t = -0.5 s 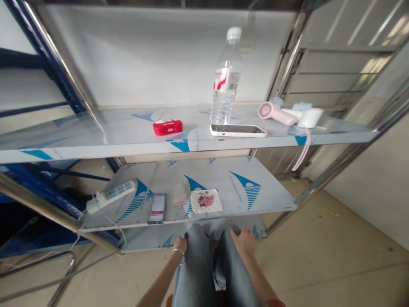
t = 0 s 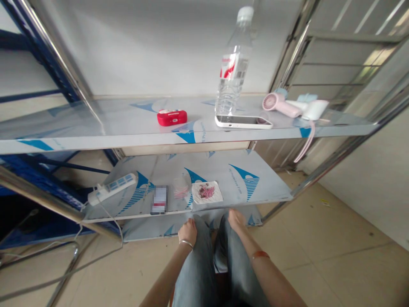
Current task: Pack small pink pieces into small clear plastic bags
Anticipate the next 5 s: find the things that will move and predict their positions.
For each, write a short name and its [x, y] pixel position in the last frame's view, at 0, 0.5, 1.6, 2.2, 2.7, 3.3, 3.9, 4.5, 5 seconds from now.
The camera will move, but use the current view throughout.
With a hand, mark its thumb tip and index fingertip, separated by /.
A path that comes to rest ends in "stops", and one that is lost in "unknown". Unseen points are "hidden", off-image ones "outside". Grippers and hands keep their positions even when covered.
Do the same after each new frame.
small clear plastic bag: hidden hidden [184, 193] [207, 205] stops
left hand: [193, 220]/[193, 224] [198, 212]/[198, 216] [187, 197]/[189, 194] [206, 210]/[209, 202] [206, 209]/[211, 202] [209, 209]/[210, 204] [210, 204]/[211, 204] [204, 208]/[205, 206] [206, 207]/[207, 205]
right hand: [232, 213]/[230, 215] [222, 209]/[220, 212] [209, 206]/[209, 209] [209, 206]/[205, 204] [210, 205]/[208, 207] [212, 206]/[211, 211] [212, 203]/[210, 207] [209, 206]/[208, 209] [210, 206]/[206, 204]

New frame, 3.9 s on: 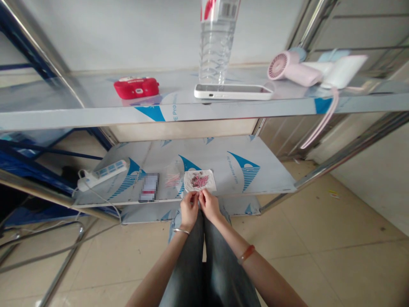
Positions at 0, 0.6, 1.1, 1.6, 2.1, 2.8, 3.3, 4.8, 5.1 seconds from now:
small clear plastic bag: [198, 196] [194, 197] [196, 197] [195, 195] [195, 195] [186, 177] [186, 175] [188, 176] [188, 178]
left hand: [197, 194]/[199, 195] [193, 198]/[195, 196] [194, 197]/[196, 195] [193, 201]/[195, 188] [198, 199]/[192, 189] [190, 177]/[181, 169] [190, 175]/[180, 167] [194, 178]/[185, 169] [186, 175]/[185, 174]
right hand: [201, 193]/[199, 198] [198, 196]/[197, 199] [200, 196]/[196, 194] [198, 199]/[195, 189] [203, 194]/[202, 194] [198, 188]/[197, 187] [201, 191]/[200, 189] [209, 177]/[207, 174] [208, 176]/[207, 176]

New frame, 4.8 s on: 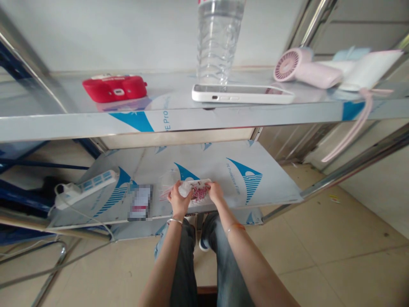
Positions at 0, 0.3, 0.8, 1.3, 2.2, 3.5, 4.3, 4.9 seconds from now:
left hand: [191, 190]/[181, 181] [183, 188]/[182, 185] [193, 190]/[197, 186] [195, 193]/[193, 186] [195, 191]/[187, 183] [186, 188]/[178, 181] [191, 190]/[182, 180] [194, 194]/[189, 183]
right hand: [208, 187]/[205, 184] [207, 186]/[206, 186] [203, 180]/[203, 183] [194, 185]/[195, 186] [197, 184]/[197, 186] unknown

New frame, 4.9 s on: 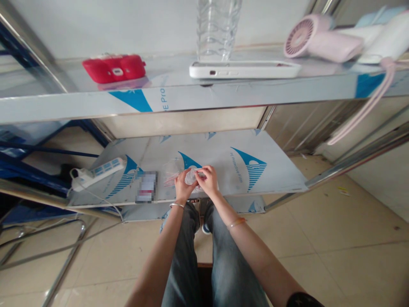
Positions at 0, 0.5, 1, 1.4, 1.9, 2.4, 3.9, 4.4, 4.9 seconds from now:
small clear plastic bag: [190, 177] [189, 176] [183, 177] [182, 177] [181, 176] [190, 178] [185, 175] [184, 176] [183, 184]
left hand: [196, 180]/[192, 170] [196, 179]/[189, 169] [189, 174]/[184, 170] [189, 174]/[184, 170] [189, 174]/[182, 169] [197, 180]/[191, 172] [192, 175]/[185, 170] [191, 176]/[184, 171] [175, 172]/[182, 172]
right hand: [196, 172]/[197, 173] [200, 179]/[202, 181] [198, 188]/[199, 187] [199, 186]/[198, 184] [200, 186]/[200, 186] [203, 171]/[203, 170] [265, 227]/[256, 220] unknown

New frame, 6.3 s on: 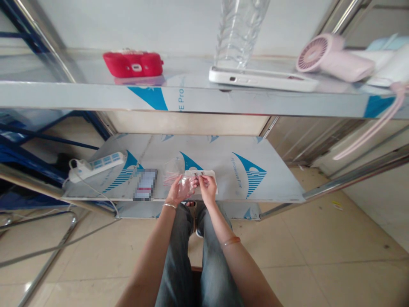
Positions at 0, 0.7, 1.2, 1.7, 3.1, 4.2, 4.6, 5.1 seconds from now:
left hand: [183, 176]/[194, 176] [190, 179]/[197, 184] [190, 178]/[199, 183] [184, 176]/[197, 177] [180, 175]/[184, 174] [196, 182]/[188, 172] [199, 184]/[193, 174] [194, 177]/[189, 173]

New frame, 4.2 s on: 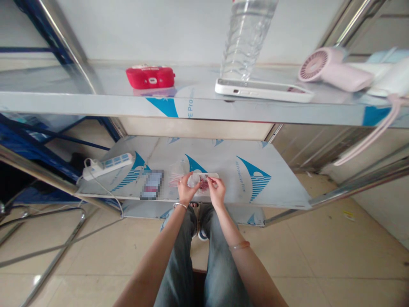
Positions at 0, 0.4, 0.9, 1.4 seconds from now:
small clear plastic bag: [194, 179] [197, 181] [196, 183] [197, 188]
left hand: [199, 184]/[193, 174] [202, 185]/[197, 175] [198, 179]/[193, 175] [196, 184]/[194, 184]
right hand: [208, 178]/[208, 178] [207, 178]/[205, 180] [199, 185]/[197, 183] [201, 184]/[201, 184]

